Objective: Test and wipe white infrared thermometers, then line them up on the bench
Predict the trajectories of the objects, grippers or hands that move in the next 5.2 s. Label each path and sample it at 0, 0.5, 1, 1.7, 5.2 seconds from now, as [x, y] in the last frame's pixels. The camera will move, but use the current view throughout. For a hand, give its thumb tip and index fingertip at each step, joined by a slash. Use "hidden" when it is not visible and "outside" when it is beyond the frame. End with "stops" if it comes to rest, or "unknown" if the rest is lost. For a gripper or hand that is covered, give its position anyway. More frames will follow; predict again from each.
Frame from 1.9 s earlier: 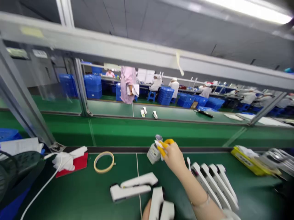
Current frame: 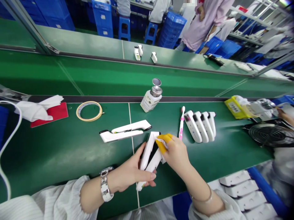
white wiping cloth: [161, 142] [154, 143] [162, 135] [166, 139] [167, 138]
left hand: [156, 177]/[148, 144] [151, 162]/[148, 147] [151, 165]/[147, 147] [152, 164]/[145, 147] [153, 161]/[148, 152]
right hand: [160, 143]/[157, 140] [155, 144]/[150, 140] [161, 135]/[158, 133] [164, 139]/[162, 136] [161, 147]/[153, 140]

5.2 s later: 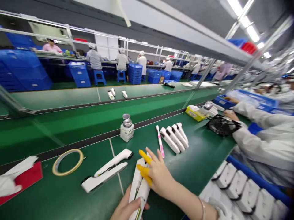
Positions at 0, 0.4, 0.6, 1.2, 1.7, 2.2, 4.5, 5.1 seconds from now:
pair of white infrared thermometers: [141, 190] [141, 192] [141, 191] [141, 190] [142, 191] [141, 191] hidden [146, 144]
white wiping cloth: [148, 161] [151, 158] [150, 164] [145, 160] [149, 158] [150, 161] [155, 161] [155, 161]
left hand: [139, 192]/[137, 185] [141, 197]/[137, 185] [142, 196]/[137, 184] [143, 198]/[135, 185] [142, 199]/[135, 186] [140, 198]/[133, 186] unknown
right hand: [144, 173]/[137, 168] [151, 163]/[148, 161] [152, 167]/[148, 166] [145, 167]/[142, 169] [149, 159]/[145, 159] [150, 161]/[146, 161] [187, 158]/[173, 162] [149, 150]/[144, 140]

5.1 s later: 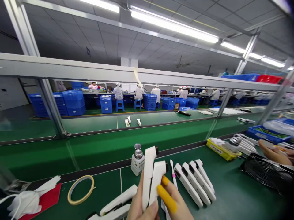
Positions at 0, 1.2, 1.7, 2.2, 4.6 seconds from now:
pair of white infrared thermometers: [153, 180] [150, 171] [155, 169] [153, 170] [156, 177]
right hand: [155, 188]/[152, 175] [153, 160]/[153, 156] [157, 156]/[160, 148] [160, 151]/[156, 146] [166, 165]/[154, 162]

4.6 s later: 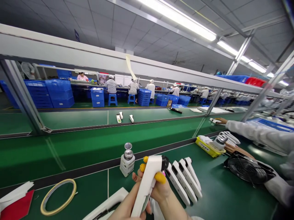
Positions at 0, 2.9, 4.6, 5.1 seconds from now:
pair of white infrared thermometers: [147, 185] [112, 147] [123, 154] [142, 164]
white wiping cloth: [156, 211] outside [134, 161] [150, 153]
left hand: outside/[148, 178] [124, 162]/[121, 146] [125, 174]/[121, 149] [143, 198]/[136, 156]
right hand: [159, 172]/[145, 167] [160, 205]/[158, 193] [137, 156]/[134, 149] [157, 157]/[154, 145]

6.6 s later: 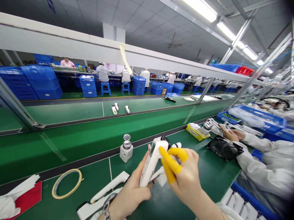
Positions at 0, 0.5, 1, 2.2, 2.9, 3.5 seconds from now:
pair of white infrared thermometers: [151, 164] [148, 162] [147, 162] [157, 166] [157, 168] [155, 168]
white wiping cloth: [161, 174] [158, 168] [167, 164] [182, 163] [179, 169] [179, 178]
left hand: [149, 198]/[150, 153] [147, 192]/[147, 153] [146, 195]/[146, 155] [151, 190]/[149, 154] [150, 180]/[148, 155] [149, 180]/[149, 155]
right hand: [165, 167]/[155, 157] [162, 160]/[155, 149] [169, 166]/[169, 161] [181, 163]/[184, 155] [178, 167]/[178, 158] [180, 168]/[175, 161]

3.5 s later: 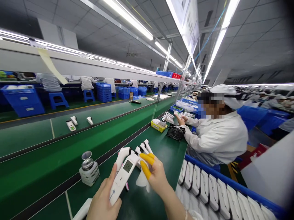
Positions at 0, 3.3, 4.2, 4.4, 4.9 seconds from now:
pair of white infrared thermometers: [122, 174] [135, 184] [130, 191] [131, 190] [133, 193]
left hand: [116, 190]/[114, 163] [131, 188]/[118, 175] [136, 201]/[131, 189] [136, 202]/[131, 188] [141, 206]/[130, 187]
right hand: [143, 164]/[138, 158] [144, 166]/[130, 175] [135, 177]/[132, 183] [137, 174]/[127, 184] [135, 182]/[132, 179]

